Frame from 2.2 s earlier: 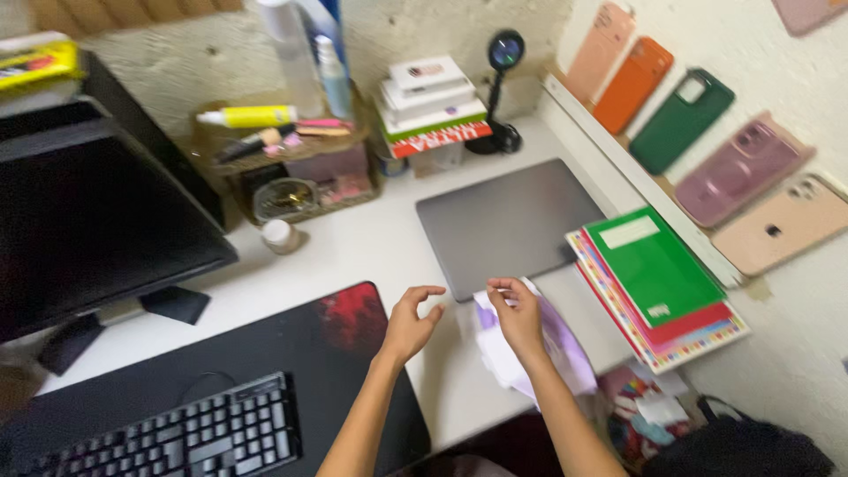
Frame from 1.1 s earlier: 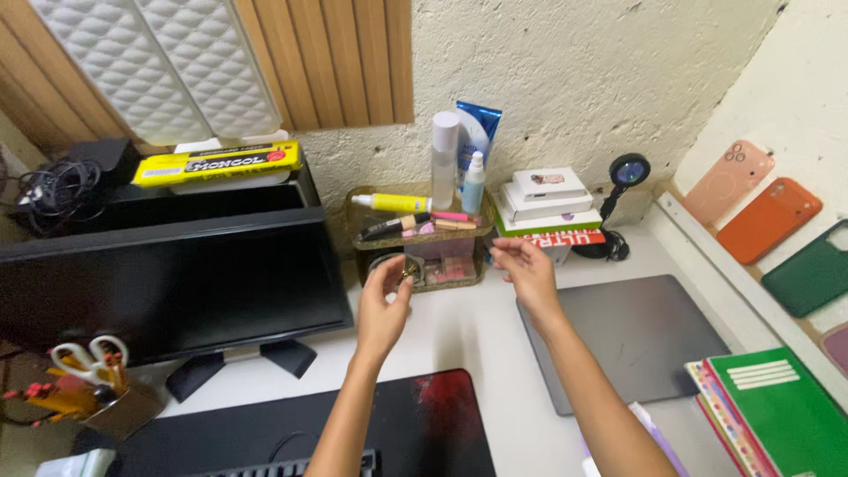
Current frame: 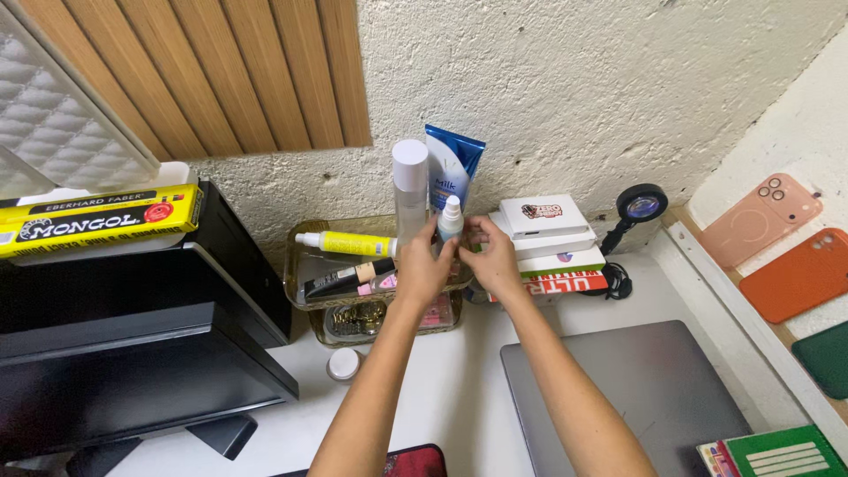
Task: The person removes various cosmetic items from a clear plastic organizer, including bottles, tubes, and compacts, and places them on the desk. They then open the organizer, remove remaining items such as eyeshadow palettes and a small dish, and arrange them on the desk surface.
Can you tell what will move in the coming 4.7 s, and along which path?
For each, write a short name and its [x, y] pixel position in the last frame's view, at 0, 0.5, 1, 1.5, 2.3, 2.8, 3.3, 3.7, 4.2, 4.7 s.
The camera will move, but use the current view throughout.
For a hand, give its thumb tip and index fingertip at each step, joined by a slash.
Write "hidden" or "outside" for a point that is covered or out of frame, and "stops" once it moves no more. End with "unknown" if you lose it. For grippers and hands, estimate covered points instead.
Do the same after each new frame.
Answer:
small light blue spray bottle: [450, 223] [450, 227] [400, 283] [309, 399] [282, 429] [272, 435] stops
rose gold lipstick tube: [428, 274] [428, 274] [428, 274] [428, 274] [428, 274] [428, 274] [428, 274] [428, 274] [414, 274] [401, 277]
left hand: [454, 239]/[441, 211] [456, 240]/[440, 211] [409, 300]/[385, 265] [316, 412]/[300, 382] [283, 439]/[268, 415] [280, 434]/[236, 407] [320, 395]/[314, 381] [388, 293]/[392, 281] [399, 302]/[392, 262] [396, 298]/[389, 267]
right hand: [455, 247]/[462, 225] [458, 247]/[464, 216] [412, 302]/[416, 265] [322, 412]/[326, 374] [314, 443]/[301, 400] [321, 435]/[308, 397] [374, 359]/[361, 343] [422, 281]/[423, 264] [413, 283]/[410, 263] [411, 286]/[409, 262]

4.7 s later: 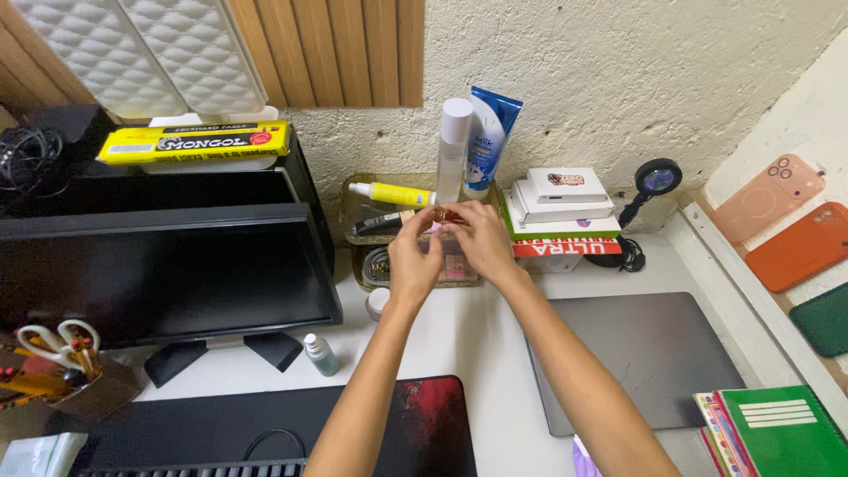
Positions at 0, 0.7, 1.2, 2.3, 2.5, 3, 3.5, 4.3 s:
rose gold lipstick tube: [440, 216] [369, 297] [344, 342] [340, 350] stops
left hand: [435, 232]/[431, 206] [336, 296]/[337, 285] [321, 356]/[295, 336] [336, 335]/[293, 312] [322, 306]/[300, 289] [426, 258]/[420, 237] [457, 243]/[450, 228] [442, 238]/[435, 226]
right hand: [446, 228]/[446, 208] [370, 309]/[378, 291] [340, 348]/[349, 333] [368, 344]/[366, 320] [390, 317]/[384, 301] [462, 233]/[460, 224] [470, 219]/[471, 203] [468, 225]/[478, 210]

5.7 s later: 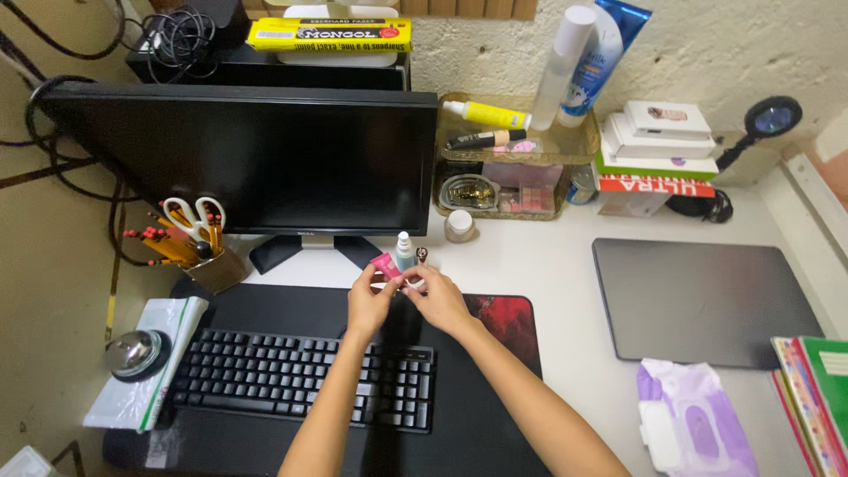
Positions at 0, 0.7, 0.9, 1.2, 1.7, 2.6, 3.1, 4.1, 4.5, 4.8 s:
small clear bottle with pink cap: [517, 147] [517, 147] [517, 147] [517, 147] [517, 147] [517, 147] [517, 146] [510, 175] [467, 223] [436, 259]
left hand: [398, 280]/[389, 269] [395, 283]/[393, 269] [396, 285]/[390, 265] [399, 287]/[386, 258] [418, 252]/[377, 216] [510, 172]/[496, 134] [508, 168]/[495, 132] [502, 167]/[495, 145] [464, 229]/[462, 198] [430, 252]/[421, 234]
right hand: [406, 292]/[405, 280] [402, 308]/[404, 276] [404, 308]/[408, 278] [408, 306]/[413, 275] [440, 276]/[438, 259] [538, 160]/[539, 143] [531, 144]/[537, 130] [526, 187]/[521, 175] [466, 241]/[466, 222] [434, 274]/[438, 255]

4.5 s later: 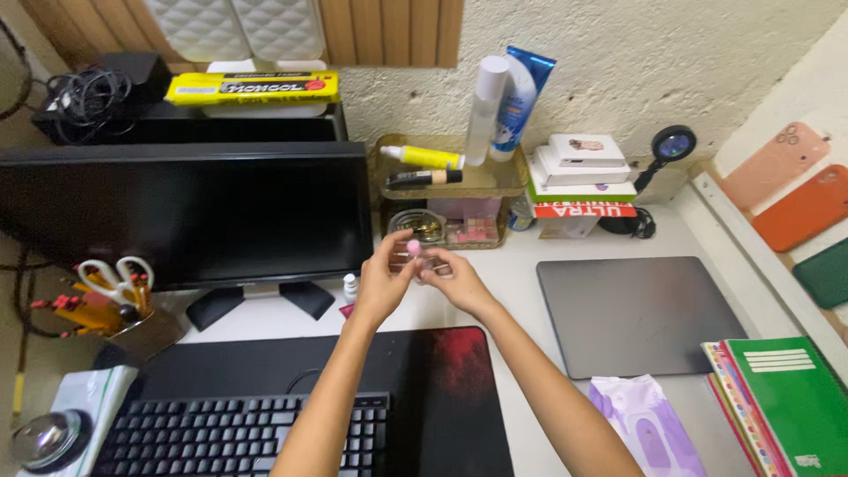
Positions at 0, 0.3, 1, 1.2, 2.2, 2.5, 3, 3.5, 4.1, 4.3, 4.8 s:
small clear bottle with pink cap: [417, 256] [391, 294] [378, 319] [374, 319] [366, 312] stops
left hand: [415, 262]/[410, 232] [384, 288]/[373, 271] [359, 330]/[348, 319] [360, 331]/[352, 322] [358, 295]/[331, 289] [371, 264]/[369, 267] [427, 207]/[426, 198] [435, 183]/[425, 168] [423, 185]/[422, 176] [418, 185]/[417, 177] [426, 185]/[415, 178]
right hand: [420, 273]/[418, 254] [391, 309]/[395, 289] [378, 330]/[382, 315] [378, 333]/[382, 319] [398, 299]/[400, 292] [407, 279]/[408, 274] [449, 205]/[449, 201] [452, 178]/[452, 165] [440, 186]/[435, 170] [445, 168]/[444, 158] [445, 182]/[441, 175]

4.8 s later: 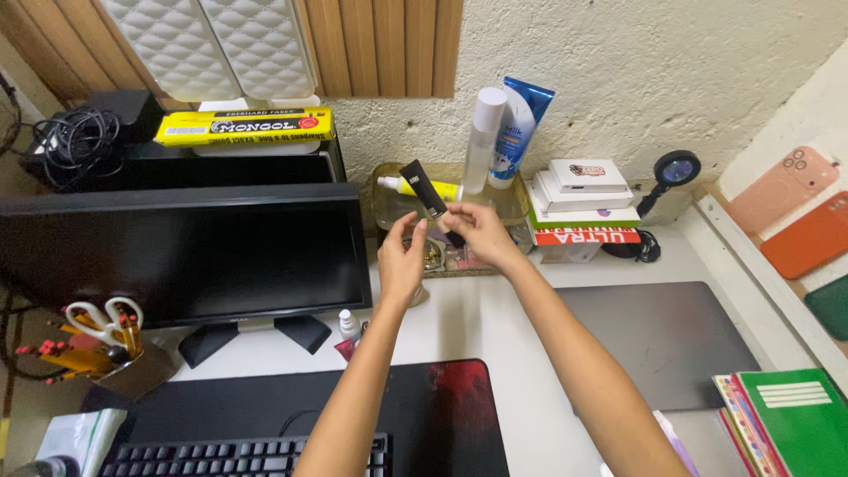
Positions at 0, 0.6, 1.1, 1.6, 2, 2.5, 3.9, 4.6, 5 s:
black and beige makeup tube: [432, 203] [386, 291] [306, 316] [319, 337] [328, 336] [321, 335] [330, 335] stops
yellow spray bottle: [419, 187] [419, 187] [419, 187] [419, 187] [419, 187] [419, 187] [419, 186] [422, 188] [434, 174]
left hand: [424, 222]/[413, 213] [395, 280]/[390, 284] [317, 302]/[308, 307] [326, 333]/[317, 331] [335, 335]/[325, 327] [333, 328]/[317, 312] [433, 217]/[419, 207] [424, 213]/[414, 203] [420, 200]/[407, 189]
right hand: [444, 217]/[439, 208] [402, 308]/[394, 300] [359, 330]/[353, 317] [357, 345]/[348, 336] [358, 345]/[349, 336] [360, 343]/[350, 332] [450, 201]/[443, 183] [444, 206]/[447, 192] [453, 191]/[455, 173]

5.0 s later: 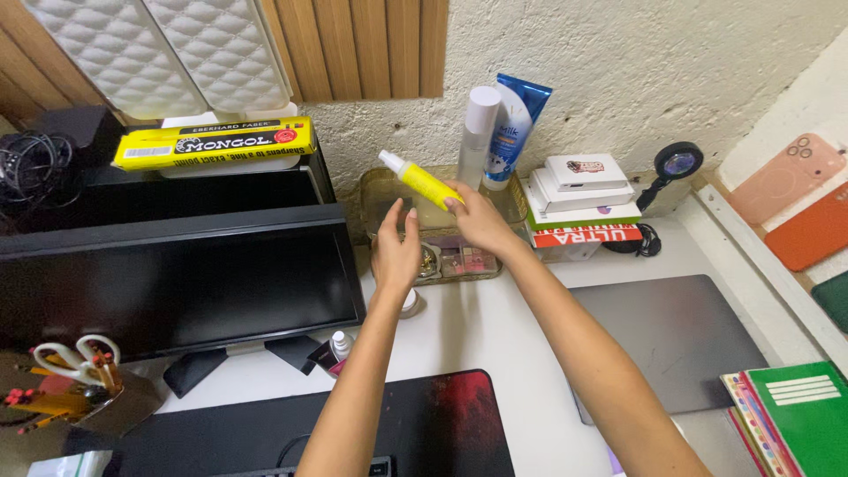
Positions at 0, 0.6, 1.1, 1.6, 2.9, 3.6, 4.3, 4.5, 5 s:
yellow spray bottle: [425, 183] [445, 249] [379, 299] [287, 365] [308, 368] stops
left hand: [413, 212]/[398, 200] [392, 215]/[401, 206] [333, 253]/[346, 256] [266, 313]/[263, 309] [301, 336]/[284, 322] [396, 282]/[393, 273] [465, 194]/[449, 170] [468, 185]/[446, 156] [474, 174]/[448, 145]
right hand: [447, 200]/[448, 180] [478, 248]/[450, 262] [412, 301]/[392, 314] [334, 359]/[328, 334] [344, 354]/[322, 340] [441, 304]/[430, 291] [494, 187]/[491, 169] [483, 180]/[485, 156] [480, 172]/[480, 157]

